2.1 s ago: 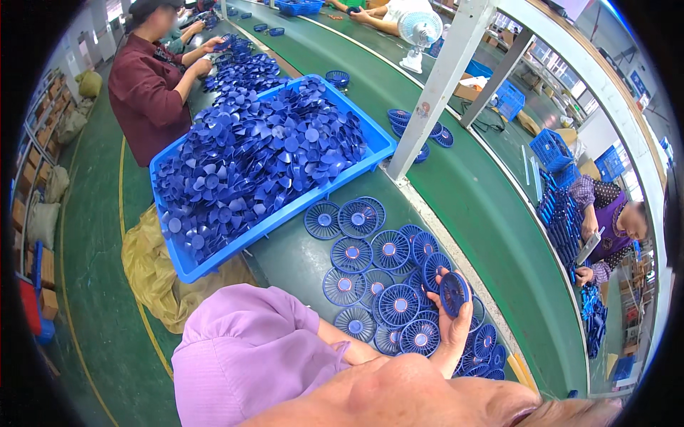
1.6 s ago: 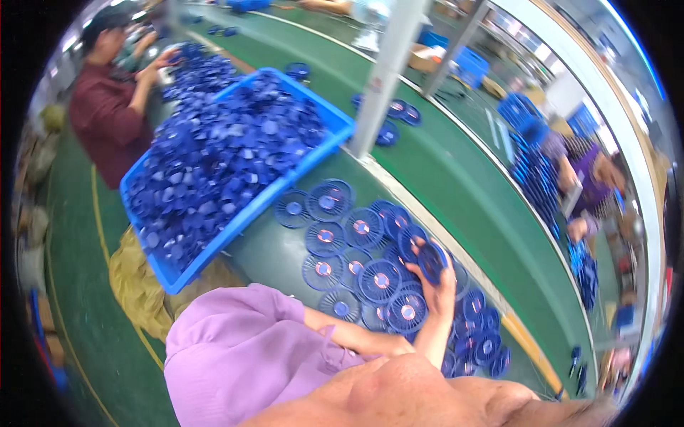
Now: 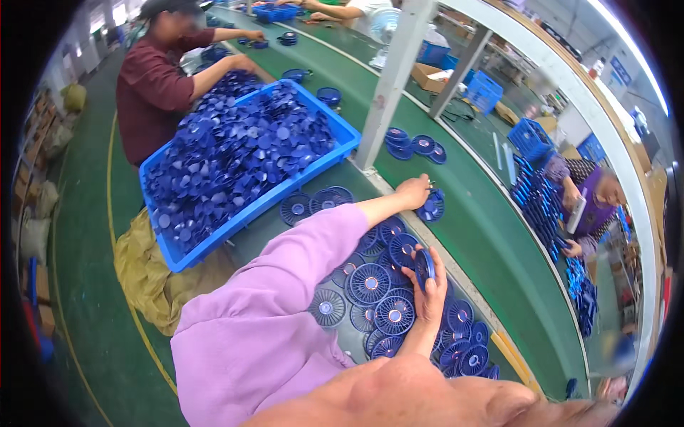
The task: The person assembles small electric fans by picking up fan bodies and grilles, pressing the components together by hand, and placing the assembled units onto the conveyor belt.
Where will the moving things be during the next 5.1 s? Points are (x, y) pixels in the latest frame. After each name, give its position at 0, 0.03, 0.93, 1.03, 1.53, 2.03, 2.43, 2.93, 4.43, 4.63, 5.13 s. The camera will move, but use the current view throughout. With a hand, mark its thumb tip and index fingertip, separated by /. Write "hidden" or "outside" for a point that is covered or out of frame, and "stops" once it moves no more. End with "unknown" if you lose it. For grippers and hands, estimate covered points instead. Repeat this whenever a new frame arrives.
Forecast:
blue round fan grille: (424, 268) (429, 266) (507, 255) (518, 259) (511, 272) (482, 233) (497, 246) (539, 319) stops
blue fan body with blades: (430, 206) (432, 209) (459, 240) (469, 240) (483, 254) (470, 228) (494, 247) (537, 319) stops
small stack of blue grilles: (399, 143) (399, 143) (399, 143) (399, 143) (399, 143) (399, 143) (399, 143) (399, 143) (425, 318) (408, 314) hidden
blue round fan grille: (423, 144) (423, 144) (423, 144) (423, 144) (423, 144) (423, 144) (423, 144) (423, 144) (473, 341) (461, 335) (477, 329)
left hand: (426, 192)/(424, 185) (429, 195)/(427, 187) (416, 223)/(426, 219) (416, 229)/(420, 214) (412, 224)/(420, 202) (406, 211)/(406, 185) (422, 238)/(427, 219) (427, 177)/(418, 157) (421, 331)/(457, 312) (405, 323)/(441, 304) (408, 176)/(420, 167)
right hand: (431, 280)/(431, 247) (431, 279)/(435, 247) (416, 246)/(442, 222) (428, 238)/(442, 217) (426, 230)/(429, 205) (415, 219)/(423, 199) (474, 250)/(495, 244) (461, 179)/(479, 184) (470, 334)/(472, 325) (454, 331)/(467, 320) (482, 326)/(481, 322)

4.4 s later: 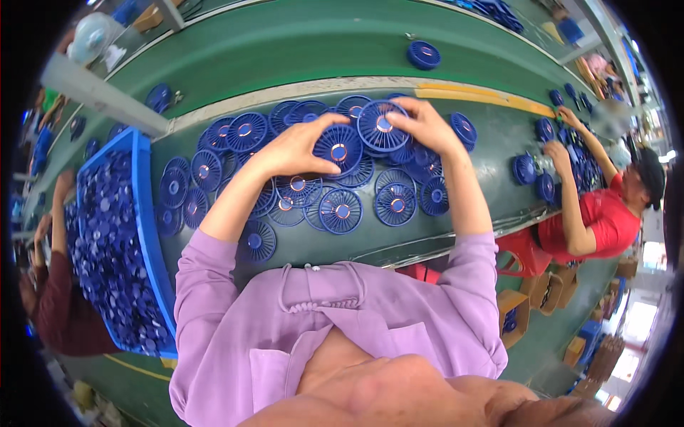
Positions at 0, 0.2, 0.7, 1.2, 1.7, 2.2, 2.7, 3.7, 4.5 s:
small stack of blue grilles: (337, 148) (315, 166) hidden hidden hidden hidden hidden hidden hidden
blue round fan grille: (384, 125) (351, 142) (311, 126) (250, 92) (158, 134) (142, 135) (125, 142) (236, 74) (327, 31)
blue fan body with blades: (159, 98) (159, 98) (159, 98) (198, 83) (193, 133) (153, 132) (141, 135) (239, 77) (340, 29)
blue fan body with blades: hidden hidden hidden hidden (146, 110) (146, 110) (146, 110) (146, 110) (186, 89)
blue round fan grille: hidden hidden hidden hidden hidden hidden hidden (306, 112) (236, 127)
left hand: (335, 167)/(346, 117) (317, 177)/(322, 128) (195, 88)/(194, 71) (190, 79)/(183, 74) (185, 109)/(209, 94) (168, 121)/(174, 99) (169, 115)/(169, 96) (215, 90)/(211, 82) (188, 80)/(180, 78)
right hand: (387, 117)/(382, 107) (366, 131)/(367, 110) (384, 101)/(379, 98) (322, 87)/(318, 67) (212, 104)/(199, 90) (196, 139)/(193, 87) (202, 136)/(207, 85) (250, 67)/(261, 53) (250, 145)/(232, 108)

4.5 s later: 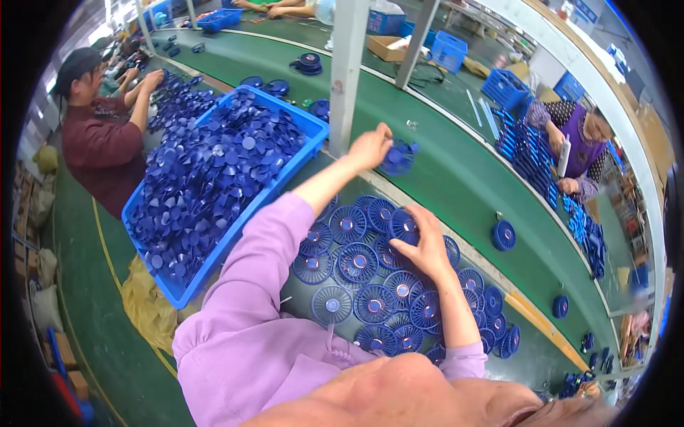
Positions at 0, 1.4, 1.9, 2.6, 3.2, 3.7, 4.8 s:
blue fan body with blades: (397, 158) (417, 203) (516, 238) stops
blue round fan grille: (406, 226) (426, 206) (518, 237) stops
blue fan body with blades: (321, 110) (321, 110) (358, 125) (393, 155) (427, 217) (389, 213) (440, 208)
blue round fan grille: hidden hidden (441, 244) (476, 250) (450, 214) (395, 216) (446, 211)
left hand: (390, 143)/(386, 134) (413, 205)/(409, 188) (379, 144)/(380, 122) (384, 149)/(378, 140) (408, 185)/(422, 188) (392, 184)/(407, 183) (410, 187)/(405, 157)
right hand: (396, 242)/(410, 207) (426, 204)/(437, 188) (422, 259)/(439, 225) (457, 240)/(458, 226) (438, 200)/(446, 183) (390, 224)/(418, 186) (435, 191)/(442, 184)

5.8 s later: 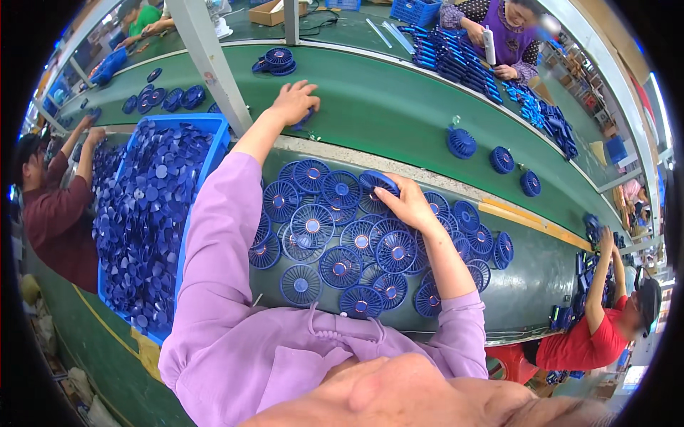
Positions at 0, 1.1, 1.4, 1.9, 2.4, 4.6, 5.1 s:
blue fan body with blades: (300, 114) (308, 164) (315, 162) (309, 147) (445, 147) stops
blue round fan grille: (379, 186) (321, 164) (332, 158) (319, 146) (447, 145) stops
blue fan body with blades: (217, 110) (217, 110) (217, 110) (217, 110) hidden (396, 128) (379, 116)
small stack of blue grilles: (277, 62) (277, 62) (277, 62) (277, 62) (277, 62) (277, 62) (364, 81)
left hand: (302, 109)/(316, 105) (306, 129)/(335, 129) (312, 139)/(331, 129) (344, 159)/(323, 127) (271, 108)/(288, 98) (339, 173)/(338, 161) (352, 183)/(349, 173)
right hand: (378, 191)/(376, 182) (322, 181)/(325, 133) (327, 179)/(339, 129) (343, 133)/(323, 137) (373, 189)/(379, 155) (409, 120)/(425, 108) (380, 69)/(394, 68)

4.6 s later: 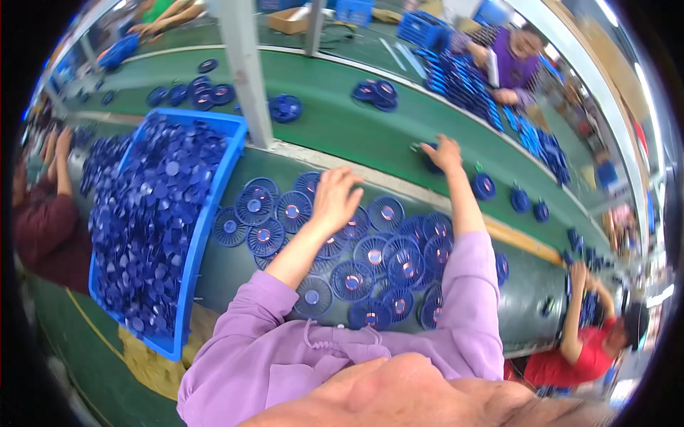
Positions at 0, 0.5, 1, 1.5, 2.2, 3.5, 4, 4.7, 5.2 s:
blue fan body with blades: (433, 159) (514, 202) stops
small stack of blue grilles: (376, 94) (382, 103) (382, 105) (390, 112) (359, 141) (352, 199) stops
blue fan body with blades: (284, 108) (284, 108) (284, 108) (284, 108) (284, 108) (284, 108) (368, 129) (287, 175) (399, 150)
blue round fan grille: hidden hidden hidden hidden (382, 152) (375, 125) (376, 130) (312, 167) (403, 147)
left hand: (358, 191)/(358, 180) (369, 202)/(367, 192) (371, 202)/(370, 192) (369, 202)/(368, 192) (358, 182)/(342, 153) (353, 196)/(347, 175) (348, 180)/(344, 164) (299, 164)/(297, 140) (350, 146)/(347, 137)
right hand: (422, 147)/(437, 136) (395, 92)/(408, 93) (384, 102)/(395, 92) (394, 109)/(397, 101) (374, 147)/(361, 140) (376, 117)/(375, 104) (367, 143)/(379, 117) (321, 185)/(317, 138) (389, 141)/(401, 127)

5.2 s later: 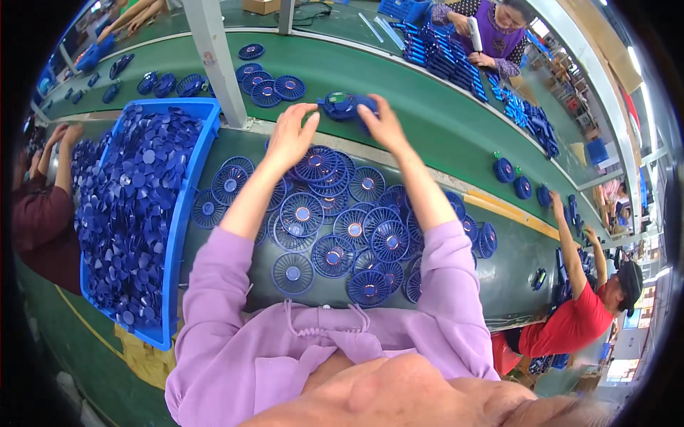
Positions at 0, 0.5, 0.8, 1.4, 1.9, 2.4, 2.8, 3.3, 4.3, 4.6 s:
blue fan body with blades: (364, 114) (464, 159) stops
blue round fan grille: (370, 112) (466, 157) stops
blue fan body with blades: (339, 105) (347, 110) (344, 110) (283, 190) (254, 233) (362, 149) (444, 139) stops
blue round fan grille: hidden (315, 157) (281, 220) (209, 370) (202, 357) (362, 153) (446, 138) stops
blue fan body with blades: hidden hidden hidden hidden hidden hidden (260, 88) (260, 88) (307, 99) (269, 87)
blue round fan grilles: (278, 91) (278, 91) (278, 91) (278, 91) (278, 91) (278, 91) (278, 91) (347, 104) (347, 86) (289, 103)
left hand: (315, 116)/(313, 107) (332, 104)/(328, 104) (340, 94)/(333, 89) (290, 121)/(309, 123) (314, 154)/(294, 132) (327, 156)/(314, 135) (287, 140)/(281, 124) (304, 94)/(304, 78) (282, 100)/(277, 97) (245, 94)/(250, 95)
right hand: (357, 108)/(370, 94) (307, 182)/(306, 147) (336, 180)/(334, 148) (307, 179)/(304, 124) (339, 133)/(306, 134) (369, 116)/(380, 100) (390, 125)/(400, 108) (343, 120)/(355, 90) (329, 109)/(341, 78) (281, 127)/(286, 90)

